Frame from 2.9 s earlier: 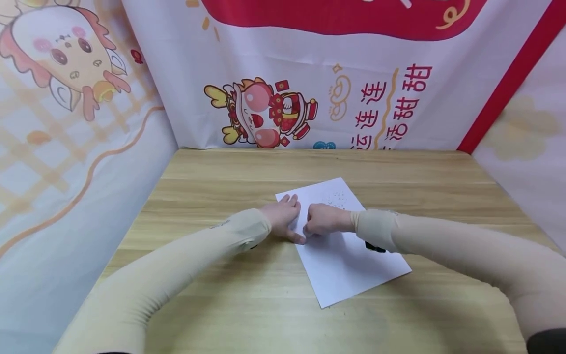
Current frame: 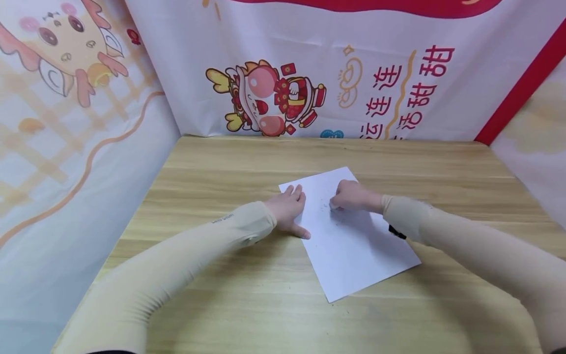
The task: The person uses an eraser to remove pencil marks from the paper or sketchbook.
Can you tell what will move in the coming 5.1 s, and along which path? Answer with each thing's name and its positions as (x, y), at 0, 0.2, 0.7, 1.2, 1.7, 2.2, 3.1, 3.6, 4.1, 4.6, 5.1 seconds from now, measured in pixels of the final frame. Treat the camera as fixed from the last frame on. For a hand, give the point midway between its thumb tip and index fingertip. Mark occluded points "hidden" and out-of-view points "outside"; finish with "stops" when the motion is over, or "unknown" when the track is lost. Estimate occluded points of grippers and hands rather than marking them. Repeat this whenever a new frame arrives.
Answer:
small white eraser: hidden (346, 197) (357, 186) (356, 188) (353, 194) (358, 194) (373, 190) (378, 188) (388, 188) (396, 192) (396, 195)
right hand: (334, 202) (343, 197) (353, 188) (355, 192) (350, 196) (356, 195) (368, 192) (373, 191) (383, 193) (391, 197) (390, 200)

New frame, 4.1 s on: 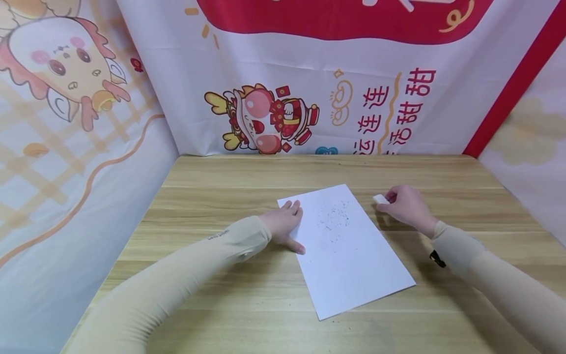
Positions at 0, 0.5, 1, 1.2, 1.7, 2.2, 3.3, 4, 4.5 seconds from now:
small white eraser: (381, 200) (389, 204) stops
right hand: (376, 205) (384, 209) (384, 212) (384, 213) (387, 213) (398, 211) stops

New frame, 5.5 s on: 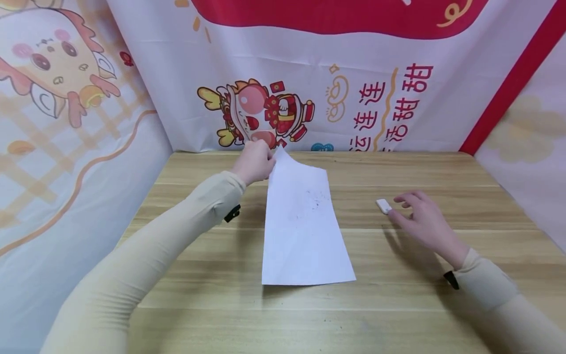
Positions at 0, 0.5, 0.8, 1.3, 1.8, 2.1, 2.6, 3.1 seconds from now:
white sheet of paper: (303, 222) (298, 216) (300, 219) (293, 222) (287, 226) (289, 216) (290, 214) hidden
left hand: (270, 166) (263, 162) (260, 170) (259, 174) (256, 172) (256, 168) (258, 165) unknown

